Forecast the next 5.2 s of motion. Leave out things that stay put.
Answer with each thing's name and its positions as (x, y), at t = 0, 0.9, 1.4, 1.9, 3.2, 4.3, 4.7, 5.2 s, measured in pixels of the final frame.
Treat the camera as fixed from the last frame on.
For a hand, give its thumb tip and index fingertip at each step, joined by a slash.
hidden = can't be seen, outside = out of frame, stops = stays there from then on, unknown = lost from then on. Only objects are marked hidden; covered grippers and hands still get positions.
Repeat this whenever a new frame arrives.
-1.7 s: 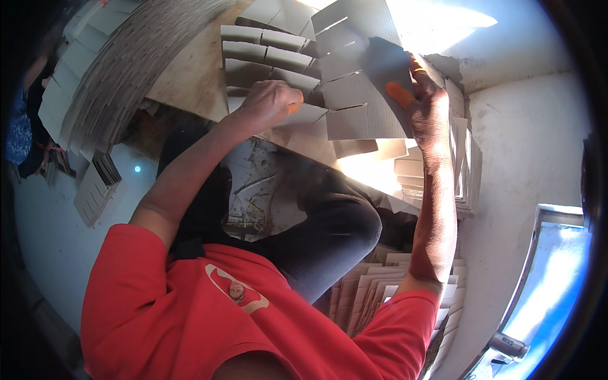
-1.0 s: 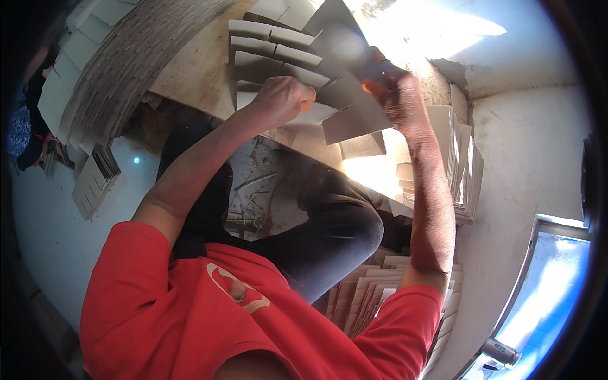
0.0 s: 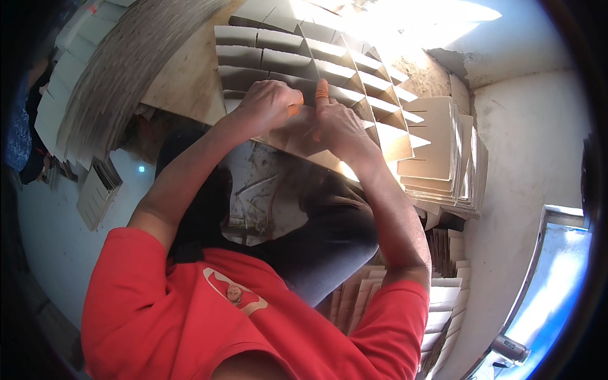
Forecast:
cardboard divider grid: (313, 81) (319, 88) (316, 86) (276, 74) (317, 53) (311, 71) (310, 71) (307, 46)
short slotted cardboard sheet: (427, 138) (433, 131) (464, 127) (330, 59) (190, 69) (230, 65) (246, 73) hidden
left hand: (294, 110)/(295, 102) (280, 113)/(283, 95) (267, 108)/(271, 88) (253, 104)/(257, 93) (260, 100)/(263, 94) (263, 101)/(267, 95) (272, 98)/(288, 56) (275, 60)/(282, 51)
right hand: (324, 126)/(327, 83) (447, 155)/(457, 158) (481, 150)/(478, 156) (403, 88)/(417, 57) (304, 82)/(298, 59) (291, 112)/(287, 81) (353, 64)/(373, 52) (359, 90)/(361, 69)

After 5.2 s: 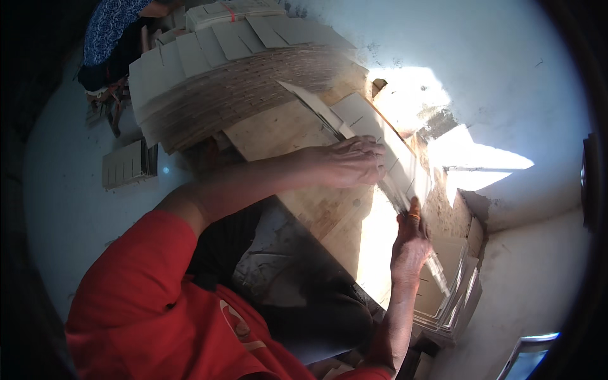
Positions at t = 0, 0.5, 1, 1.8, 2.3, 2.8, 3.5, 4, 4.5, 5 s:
cardboard divider grid: (385, 176) (235, 37) (207, 29) (207, 29) hidden hidden hidden hidden hidden hidden
short slotted cardboard sheet: (442, 271) (442, 271) (442, 271) (490, 255) (445, 233) (440, 230) (445, 230) (433, 230) (434, 229) (436, 226)
long slotted cardboard strip: (380, 138) (380, 138) (380, 138) (385, 152) (380, 156) (376, 145) (364, 184) (360, 213) (352, 213) (351, 211)
left hand: (356, 173)/(365, 170) (229, 55)/(228, 45) (287, 97)/(292, 80) (385, 180)/(395, 165) (380, 174)/(386, 173) (392, 178)/(400, 177) (375, 230)/(390, 228) (388, 181)/(396, 167) (389, 181)/(388, 178) (395, 187)/(400, 184)
right hand: (402, 222)/(411, 207) (435, 269)/(442, 260) (436, 294)/(450, 296) (465, 288)/(464, 293) (423, 265)/(420, 270) (415, 249)/(411, 250) (409, 253)/(403, 244) (398, 241)/(391, 245) (396, 252)/(389, 251) (396, 241)/(390, 253)

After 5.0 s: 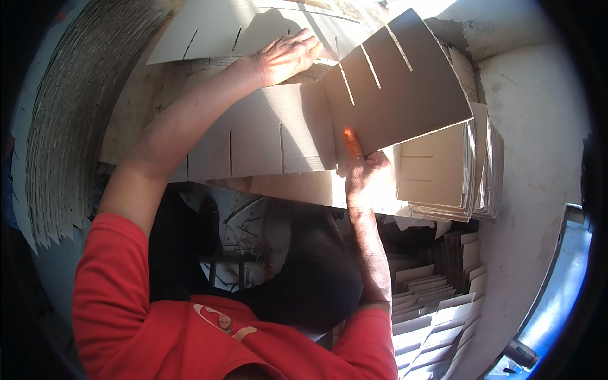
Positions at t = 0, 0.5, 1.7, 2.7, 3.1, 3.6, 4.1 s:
short slotted cardboard sheet: (394, 87) (386, 79) (394, 87) (394, 77) (404, 80) (404, 86) (400, 86)
long slotted cardboard strip: (257, 133) (261, 145) (265, 169) (261, 165) (262, 169) (263, 175) (264, 178)
long slotted cardboard strip: (257, 33) (242, 62) (264, 121) (261, 137) (262, 150) (263, 169) (264, 171)
long slotted cardboard strip: hidden (258, 13) (258, 25) (250, 42) (256, 99) (271, 113) (268, 115)
long slotted cardboard strip: hidden hidden hidden (245, 0) (245, 0) (259, 24) (256, 26)
left hand: (306, 57)/(310, 49) (313, 93)/(321, 85) (297, 49)/(298, 44) (324, 88)/(330, 80) (330, 158)/(332, 154) (296, 49)/(294, 38) (297, 43)/(292, 41)
right hand: (347, 134)/(349, 153) (360, 126)/(363, 127) (361, 131)/(360, 138) (354, 125)/(359, 129) (395, 127)/(401, 123) (394, 133)/(403, 124) (386, 136)/(397, 127)

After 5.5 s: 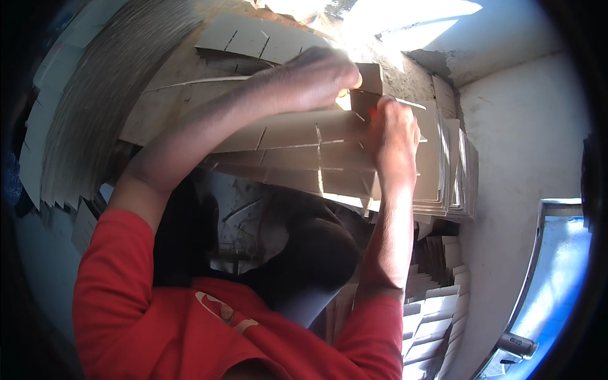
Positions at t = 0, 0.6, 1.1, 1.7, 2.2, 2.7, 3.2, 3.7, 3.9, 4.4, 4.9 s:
short slotted cardboard sheet: (369, 104) (373, 140) (383, 160) (383, 153) stops
long slotted cardboard strip: (290, 178) (286, 149) (314, 162) (303, 161) (291, 168) (279, 166) stops
long slotted cardboard strip: (290, 157) (294, 115) (313, 119) (274, 114) stops
long slotted cardboard strip: (285, 131) (298, 112) (331, 124) (290, 121) (290, 121) (283, 108) (283, 103) (277, 94) stops
long slotted cardboard strip: (257, 80) (285, 86) (294, 89) (276, 87) (276, 87) (276, 87) (276, 87) (266, 74) (268, 74) (271, 74) (285, 80)
short slotted cardboard sheet: (427, 157) (427, 157) (421, 159) (456, 145) (376, 137) (358, 125) (352, 118) (341, 115) (336, 117) (326, 121) (332, 130)
short slotted cardboard sheet: hidden hidden hidden (425, 165) (425, 165) (425, 165) (425, 165) (425, 165) (425, 165) (425, 165) (416, 151)
left hand: (334, 86)/(330, 85) (281, 101)/(284, 83) (308, 109)/(311, 107) (284, 139)/(280, 136) (286, 148)/(284, 144) (277, 90)/(268, 88) (283, 94)/(272, 91) (264, 65)/(261, 61) (263, 67)/(259, 62) (264, 69)/(258, 59) (246, 75)/(252, 56)
right hand: (383, 114)/(382, 115) (432, 141)/(440, 136) (429, 180)/(442, 170) (473, 158)/(484, 144) (405, 151)/(420, 124) (397, 150)/(409, 122) (378, 147)/(384, 118) (364, 159)/(368, 130) (359, 157)/(359, 125) (350, 158)/(339, 142) (424, 180)/(443, 176)

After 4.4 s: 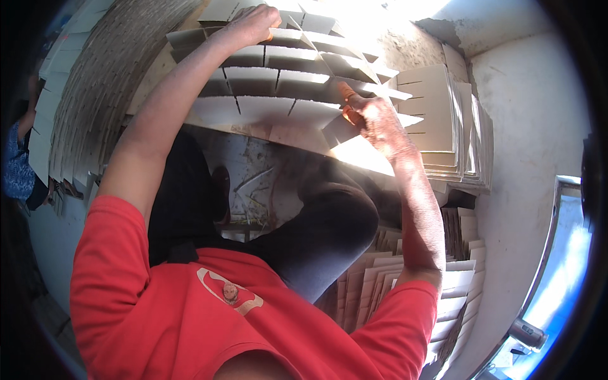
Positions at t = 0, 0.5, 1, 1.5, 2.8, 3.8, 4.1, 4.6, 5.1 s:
long slotted cardboard strip: (275, 111) (275, 111) (275, 111) (267, 114) (259, 115) (304, 109) (304, 111) (257, 108) (217, 112)
short slotted cardboard sheet: (328, 74) (335, 84) (335, 84) (335, 84) (335, 84) (335, 84) (335, 84) hidden hidden
short slotted cardboard sheet: (427, 106) (426, 111) (464, 81) (313, 50) (296, 53) (279, 69) (279, 69) (279, 69) hidden
short slotted cardboard sheet: hidden hidden (425, 112) (425, 112) (425, 112) (425, 112) (437, 100) (307, 18) (219, 43)
left hand: (264, 33)/(258, 25) (244, 36)/(249, 18) (230, 79)/(232, 59) (255, 104)/(258, 94) (257, 102)/(261, 93) (240, 103)/(244, 78) (235, 100)/(238, 77) (209, 101)/(210, 84) (213, 102)/(213, 95)
right hand: (355, 113)/(343, 97) (437, 144)/(456, 140) (475, 126)/(481, 122) (398, 102)/(397, 50) (362, 96)/(363, 56) (435, 136)/(455, 131) (452, 132)/(462, 136) (392, 52)/(420, 19) (291, 58)/(297, 17)

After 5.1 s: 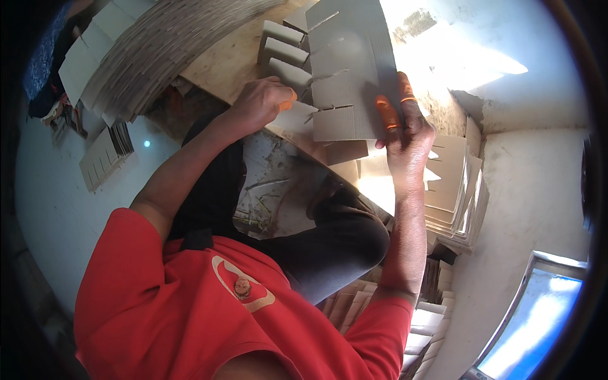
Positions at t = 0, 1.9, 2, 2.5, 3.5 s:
long slotted cardboard strip: (299, 119) (332, 131) (335, 132) (326, 118) outside
long slotted cardboard strip: (295, 79) (332, 97) (339, 101) hidden hidden
long slotted cardboard strip: (290, 55) (337, 77) (340, 79) hidden hidden
long slotted cardboard strip: (287, 33) (337, 57) (338, 59) hidden hidden
short slotted cardboard sheet: (350, 71) (313, 86) (313, 87) hidden hidden
left hand: (285, 105)/(289, 99) (289, 102)/(301, 81) (288, 102)/(315, 61) (306, 81)/(320, 70) outside
right hand: (383, 106)/(400, 78) (346, 99)/(362, 78) (379, 85)/(402, 71) (351, 114)/(373, 84) (441, 152)/(457, 144)

